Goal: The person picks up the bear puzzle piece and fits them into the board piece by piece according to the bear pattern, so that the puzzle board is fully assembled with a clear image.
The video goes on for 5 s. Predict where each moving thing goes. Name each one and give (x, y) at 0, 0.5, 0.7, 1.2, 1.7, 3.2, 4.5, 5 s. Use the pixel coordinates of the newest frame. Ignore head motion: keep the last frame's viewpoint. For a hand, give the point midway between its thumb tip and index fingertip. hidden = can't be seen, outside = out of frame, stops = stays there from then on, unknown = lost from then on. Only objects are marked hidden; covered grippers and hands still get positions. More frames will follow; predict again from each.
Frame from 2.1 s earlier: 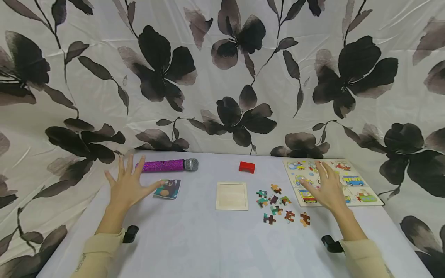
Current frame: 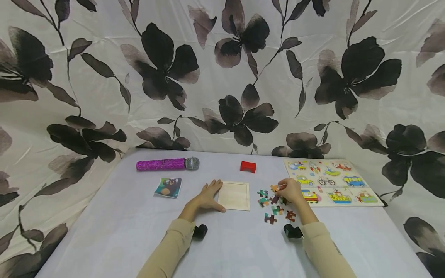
orange and brown puzzle piece: (276, 188) (273, 181) (267, 177) (262, 174) (257, 175) (233, 201) stops
teal patterned puzzle piece: (263, 193) (263, 193) (263, 193) (263, 193) (263, 193) (263, 193) (264, 185) (266, 169)
right hand: (270, 188) (265, 182) (262, 175) (259, 172) (255, 173) (229, 201) (259, 183) (263, 167)

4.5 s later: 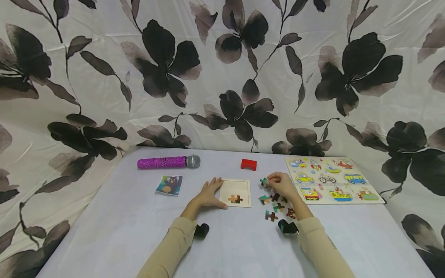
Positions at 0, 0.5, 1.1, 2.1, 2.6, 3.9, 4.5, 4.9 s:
teal patterned puzzle piece: (265, 182) (266, 167) (252, 179) (239, 186) (243, 195) (241, 198) stops
right hand: (260, 180) (264, 165) (247, 177) (234, 185) (237, 192) (234, 198) stops

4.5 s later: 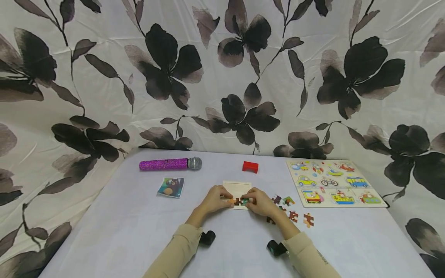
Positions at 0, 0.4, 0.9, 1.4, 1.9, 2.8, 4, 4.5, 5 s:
dark purple puzzle piece: (277, 199) (277, 199) (277, 199) (277, 199) (277, 199) (277, 199) (276, 199) (278, 183) (272, 167)
left hand: (227, 200) (228, 200) (231, 200) (231, 201) (231, 200) (230, 201) (220, 193) stops
right hand: (237, 200) (235, 200) (235, 201) (234, 201) (238, 201) (243, 202) (269, 199) (270, 185) (268, 167)

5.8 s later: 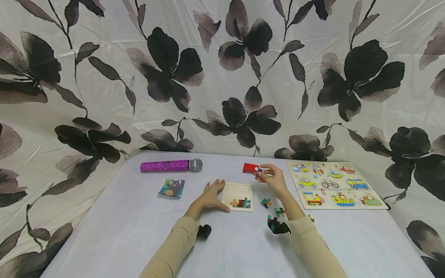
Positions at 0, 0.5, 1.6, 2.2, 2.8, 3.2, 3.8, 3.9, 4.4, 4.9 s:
dark purple puzzle piece: (259, 170) (245, 188) stops
right hand: (252, 170) (236, 186) (236, 191) (238, 189) (238, 188) (239, 190) (235, 190) (236, 190) (238, 190) (248, 189)

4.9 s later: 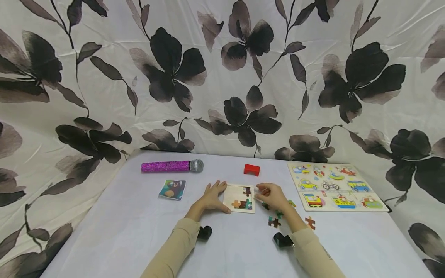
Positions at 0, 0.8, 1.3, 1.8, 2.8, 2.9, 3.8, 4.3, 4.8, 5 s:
green and brown puzzle piece: (292, 203) (292, 203) (290, 203) (290, 203) (289, 202) (289, 201) (283, 192) (272, 181) (262, 178) (253, 179)
right hand: (249, 190) (279, 196) (281, 201) (280, 201) (280, 199) (281, 199) (277, 189) (267, 179) (255, 174) (247, 176)

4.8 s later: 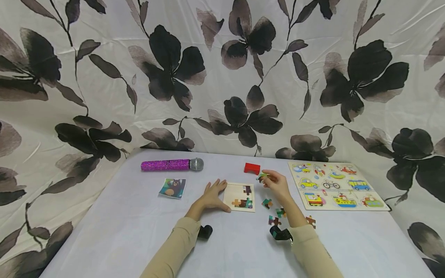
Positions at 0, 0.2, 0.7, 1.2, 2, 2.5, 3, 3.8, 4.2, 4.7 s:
green and brown puzzle piece: (263, 178) (253, 178) (232, 187) stops
teal and tan puzzle piece: (268, 203) (268, 203) (268, 203) (268, 203) (268, 203) (268, 203) (268, 203) (271, 193) (273, 179) (269, 175)
right hand: (255, 173) (248, 175) (225, 183) (222, 189) (224, 189) (245, 182) (261, 198) (264, 192) (266, 178) (262, 176)

